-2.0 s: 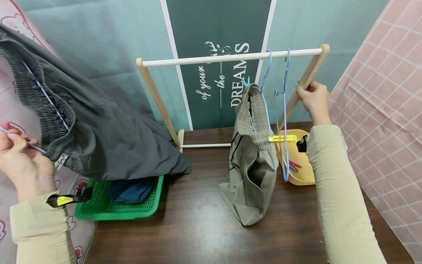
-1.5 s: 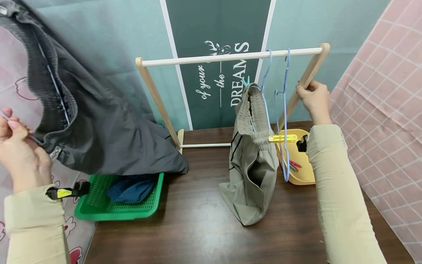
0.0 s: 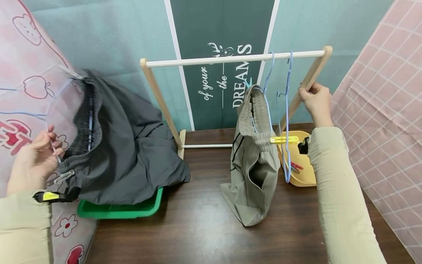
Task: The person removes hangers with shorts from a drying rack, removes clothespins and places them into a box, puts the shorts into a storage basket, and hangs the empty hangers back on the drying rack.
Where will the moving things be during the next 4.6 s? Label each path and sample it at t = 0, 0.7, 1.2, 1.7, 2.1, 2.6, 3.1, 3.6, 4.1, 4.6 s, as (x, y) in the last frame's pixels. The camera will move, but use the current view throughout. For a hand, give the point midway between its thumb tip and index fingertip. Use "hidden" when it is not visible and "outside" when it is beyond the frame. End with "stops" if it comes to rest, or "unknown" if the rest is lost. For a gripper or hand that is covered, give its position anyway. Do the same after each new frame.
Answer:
dark gray shorts: (122, 147) (96, 121) (89, 129) (117, 144) (123, 157) (128, 167) (128, 169) (132, 168) stops
light blue wire hanger: (59, 119) (28, 103) (20, 100) (68, 124) (86, 137) (100, 148) (104, 149) (114, 149) (119, 149) (123, 149)
gray clothespin: (71, 73) (39, 43) (8, 15) (110, 78) (133, 107) (145, 120) (150, 123) (158, 129) (167, 136) (173, 140)
gray clothespin: (65, 177) (65, 154) (55, 157) (55, 170) hidden hidden hidden hidden (63, 175) (67, 171)
left hand: (50, 130) (19, 113) (23, 111) (50, 132) (66, 143) (84, 154) (88, 153) (94, 151) (103, 149) (109, 149)
right hand: (306, 83) (306, 83) (306, 83) (306, 82) (307, 82) (308, 83) (332, 76) (307, 80) (247, 130) (220, 161)

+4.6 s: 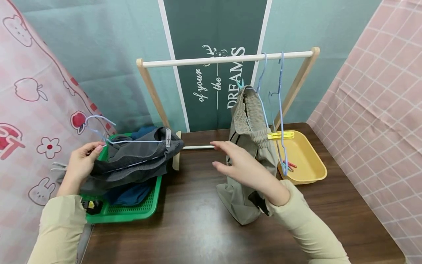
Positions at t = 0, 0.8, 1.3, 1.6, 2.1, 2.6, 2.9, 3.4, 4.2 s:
dark gray shorts: (129, 164) (135, 163) (137, 163) (137, 164) (138, 165) stops
light blue wire hanger: (117, 146) (131, 153) (132, 153) (132, 153) (129, 153) stops
gray clothespin: (168, 138) (184, 155) (185, 157) (186, 157) (187, 153) (190, 152) (196, 143) (197, 128) (237, 91)
gray clothespin: (59, 166) (75, 158) (79, 156) (80, 157) (79, 161) (79, 162) stops
left hand: (104, 145) (123, 148) (124, 148) (124, 149) (122, 150) stops
right hand: (215, 154) (188, 151) (188, 156) (192, 156) (193, 151) (196, 150) (201, 141) (204, 128) (248, 93)

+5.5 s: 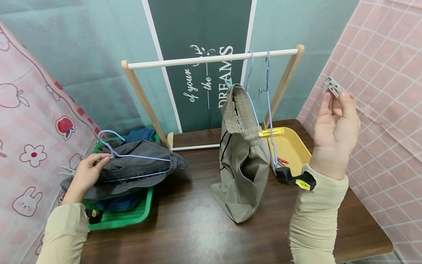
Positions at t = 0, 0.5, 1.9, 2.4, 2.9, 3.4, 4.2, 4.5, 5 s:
gray clothespin: (335, 88) (316, 117) hidden hidden (287, 158) stops
right hand: (351, 91) (332, 120) unknown

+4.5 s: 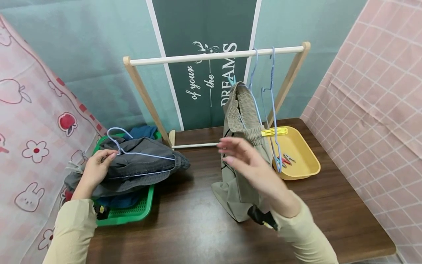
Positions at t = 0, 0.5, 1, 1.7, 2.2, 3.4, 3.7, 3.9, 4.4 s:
dark gray shorts: (133, 168) (133, 165) (130, 166) (131, 163) (133, 162) (109, 173) (106, 172) (107, 172) (113, 172)
light blue wire hanger: (125, 155) (125, 154) (127, 156) (136, 149) (138, 147) (97, 141) (85, 136) (94, 134) (104, 132)
gray clothespin: (74, 168) (74, 162) (75, 162) (83, 157) (83, 154) (31, 171) (21, 175) (29, 169) (45, 159)
left hand: (117, 153) (118, 151) (120, 153) (65, 156) (81, 160) (28, 179) (20, 181) (29, 175) (39, 162)
right hand: (227, 149) (194, 163) (176, 163) (184, 158) (186, 156) stops

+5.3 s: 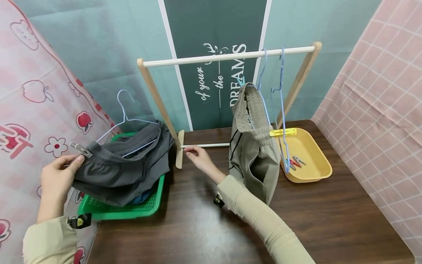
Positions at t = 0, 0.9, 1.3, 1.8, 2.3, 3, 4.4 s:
dark gray shorts: (125, 169) (130, 173) (133, 173) (136, 172) (136, 174) (133, 175) (130, 171)
light blue wire hanger: (127, 127) (138, 131) (147, 133) (155, 134) (156, 136) (141, 137) (126, 138)
gray clothespin: (82, 150) (101, 162) (114, 169) (124, 174) (125, 174) (142, 150) (238, 79)
left hand: (82, 156) (102, 173) (113, 178) (120, 180) (120, 180) (110, 178) (106, 165)
right hand: (188, 153) (136, 161) (119, 167) (121, 177) (128, 177) (146, 150) (248, 77)

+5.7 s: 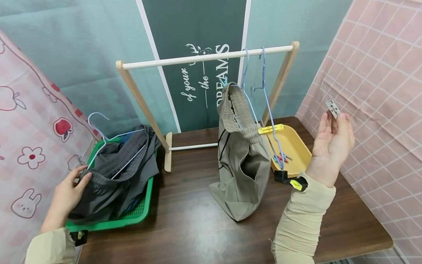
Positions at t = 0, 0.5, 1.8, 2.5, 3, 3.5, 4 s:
light blue wire hanger: (108, 144) (110, 146) (112, 153) (107, 151) (103, 150) (92, 150) (79, 154)
gray clothespin: (334, 109) (305, 132) (282, 155) (282, 155) (286, 156) stops
left hand: (87, 171) (89, 173) (94, 175) (91, 170) (87, 167) (74, 170) (60, 172)
right hand: (349, 112) (317, 133) (290, 157) (293, 158) (301, 137) (302, 103) (295, 93)

